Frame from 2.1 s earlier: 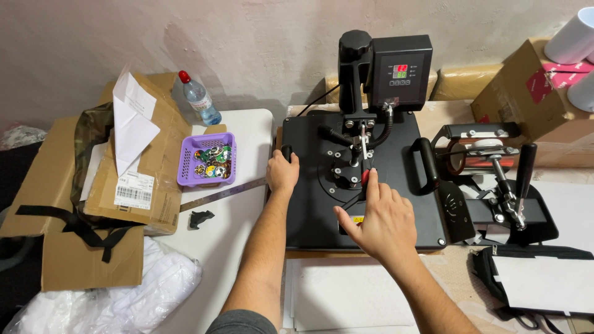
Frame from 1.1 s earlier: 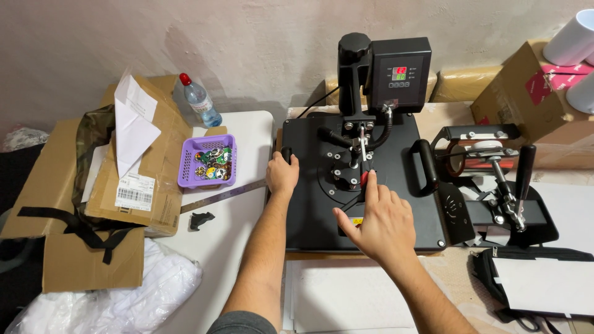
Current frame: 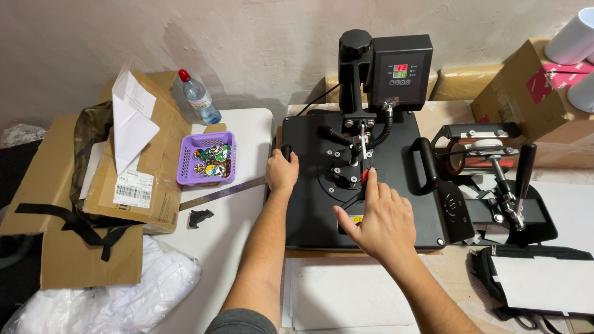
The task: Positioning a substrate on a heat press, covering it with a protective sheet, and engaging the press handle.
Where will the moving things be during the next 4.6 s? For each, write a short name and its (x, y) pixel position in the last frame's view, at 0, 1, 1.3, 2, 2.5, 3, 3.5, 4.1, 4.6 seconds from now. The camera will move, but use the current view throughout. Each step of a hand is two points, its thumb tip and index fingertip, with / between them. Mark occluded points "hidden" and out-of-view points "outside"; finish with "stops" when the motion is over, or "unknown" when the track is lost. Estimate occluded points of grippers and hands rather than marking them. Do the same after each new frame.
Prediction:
right hand: (336, 211)/(373, 174) (337, 211)/(374, 174) (337, 211)/(374, 174) (337, 211)/(374, 174) (338, 211)/(373, 174) (337, 214)/(369, 174) (337, 217)/(359, 187) (338, 214)/(374, 175) (335, 215)/(375, 175)

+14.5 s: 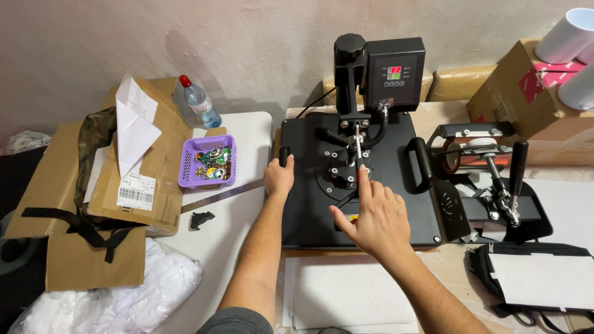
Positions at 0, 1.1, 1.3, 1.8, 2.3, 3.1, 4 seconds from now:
red and black press lever handle: (368, 211) (368, 208) (370, 206) (372, 205) (375, 209) (357, 204) (352, 170)
right hand: (334, 210)/(364, 171) (333, 211)/(364, 172) (333, 209)/(366, 169) (333, 212)/(369, 169) (336, 216)/(370, 173) (357, 218)/(354, 184) (374, 182)/(359, 165)

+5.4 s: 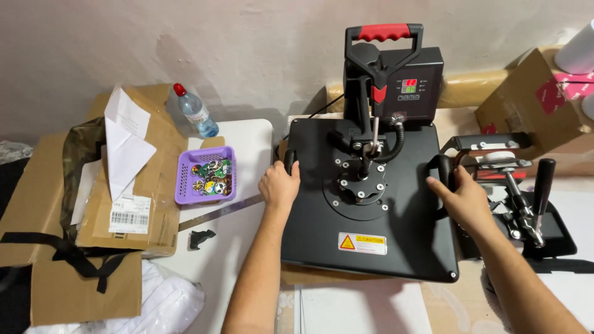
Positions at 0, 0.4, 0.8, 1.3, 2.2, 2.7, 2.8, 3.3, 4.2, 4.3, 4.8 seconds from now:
black heat press swing head: (364, 190) (336, 187) (293, 163) (278, 128) stops
brown protective sheet: (325, 276) (325, 276) (325, 276) (325, 276) (366, 213) (370, 213) (373, 217) (314, 310) outside outside outside
left hand: (296, 163)/(283, 174) (279, 154)/(260, 150) (317, 212)/(313, 199) (260, 194)/(261, 167) (283, 199)/(278, 201) (283, 200)/(281, 202) (283, 204)/(279, 206) outside outside outside/(235, 330) outside/(229, 321)
right hand: (431, 181)/(445, 183) (399, 187)/(409, 189) (323, 178)/(332, 196) (250, 151)/(274, 169) (427, 193)/(435, 191) (436, 190)/(437, 190) (446, 189)/(445, 189) (423, 200)/(421, 198) (167, 245)/(168, 247) (166, 246)/(165, 241) (255, 280)/(251, 268)

